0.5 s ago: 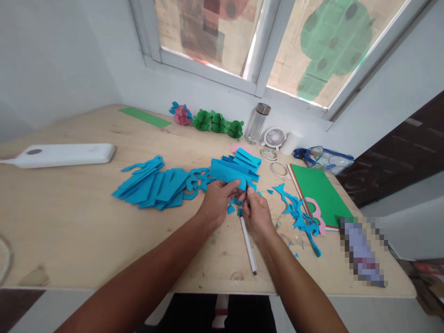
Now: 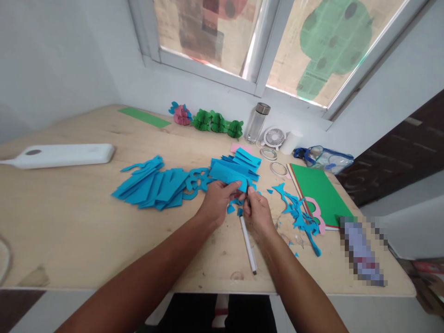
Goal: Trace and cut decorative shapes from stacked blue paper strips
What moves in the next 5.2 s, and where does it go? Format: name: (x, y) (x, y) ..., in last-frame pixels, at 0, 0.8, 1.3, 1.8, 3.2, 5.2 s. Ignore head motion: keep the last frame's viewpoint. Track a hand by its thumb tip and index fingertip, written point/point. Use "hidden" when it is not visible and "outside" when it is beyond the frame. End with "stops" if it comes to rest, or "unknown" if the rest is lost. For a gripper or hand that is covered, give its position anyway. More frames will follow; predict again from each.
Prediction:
folded blue paper strip with traced outline: (229, 175) (229, 174) (232, 174) (235, 173) (239, 176) hidden

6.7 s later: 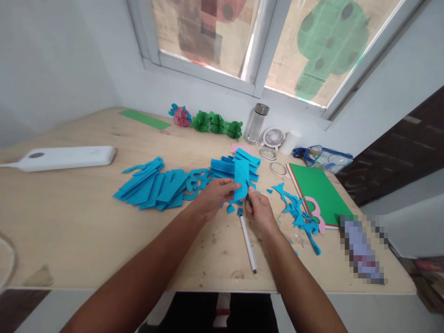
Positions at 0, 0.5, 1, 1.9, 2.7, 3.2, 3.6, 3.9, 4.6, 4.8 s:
small black scissors: (248, 197) (252, 198) (252, 204) (250, 207) stops
right hand: (249, 186)/(251, 208) (253, 185)/(252, 211) (250, 186)/(250, 208) (248, 187)/(244, 205) (247, 187)/(242, 202) (246, 188)/(243, 202) (246, 188)/(247, 207) (246, 188)/(247, 211) (244, 189)/(243, 206) (245, 190)/(244, 207)

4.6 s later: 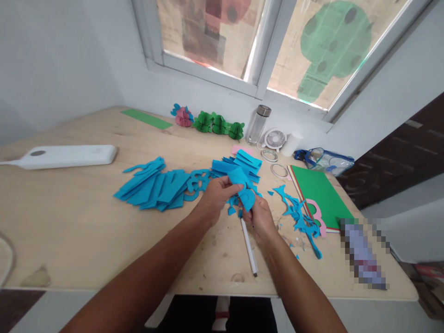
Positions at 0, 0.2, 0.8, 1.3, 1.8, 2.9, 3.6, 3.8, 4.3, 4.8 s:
folded blue paper strip with traced outline: (242, 188) (242, 189) (240, 191) (239, 191) (241, 194) stops
small black scissors: (250, 212) (251, 212) (249, 209) (248, 203) stops
right hand: (246, 191)/(245, 208) (247, 191)/(245, 209) (248, 190)/(249, 214) (248, 190)/(248, 215) (250, 189)/(249, 211) (247, 189)/(249, 217) stops

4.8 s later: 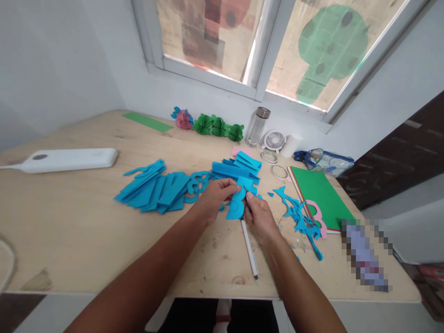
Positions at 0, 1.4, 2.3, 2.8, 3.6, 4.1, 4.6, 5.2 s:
folded blue paper strip with traced outline: (239, 198) (244, 202) (245, 203) (242, 203) (240, 204) (235, 206) (234, 207) (231, 207)

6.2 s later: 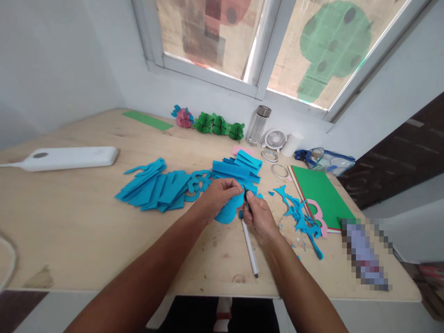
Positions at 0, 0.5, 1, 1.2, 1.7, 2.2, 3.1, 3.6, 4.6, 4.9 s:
folded blue paper strip with traced outline: (231, 207) (235, 198) (243, 188) (247, 187) (238, 177) (240, 175) (243, 179) stops
small black scissors: (247, 200) (250, 196) (264, 192) (271, 192) (262, 195) (251, 195) stops
left hand: (246, 190)/(239, 195) (243, 182)/(237, 187) (240, 178)/(230, 180) (245, 184)/(237, 186) (239, 179)/(230, 180) (240, 179)/(231, 180) (245, 182)/(236, 182) stops
right hand: (248, 190)/(249, 219) (253, 188)/(244, 206) (250, 193)/(253, 197) (258, 189)/(261, 194) (266, 185)/(253, 194) (253, 188)/(243, 201) stops

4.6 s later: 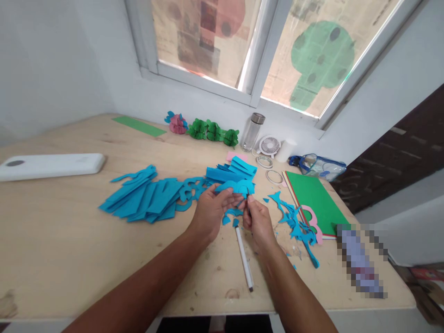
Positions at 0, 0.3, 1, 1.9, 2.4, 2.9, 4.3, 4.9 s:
right hand: (250, 194)/(242, 209) (248, 195)/(240, 210) (246, 197)/(237, 212) (244, 197)/(235, 213) stops

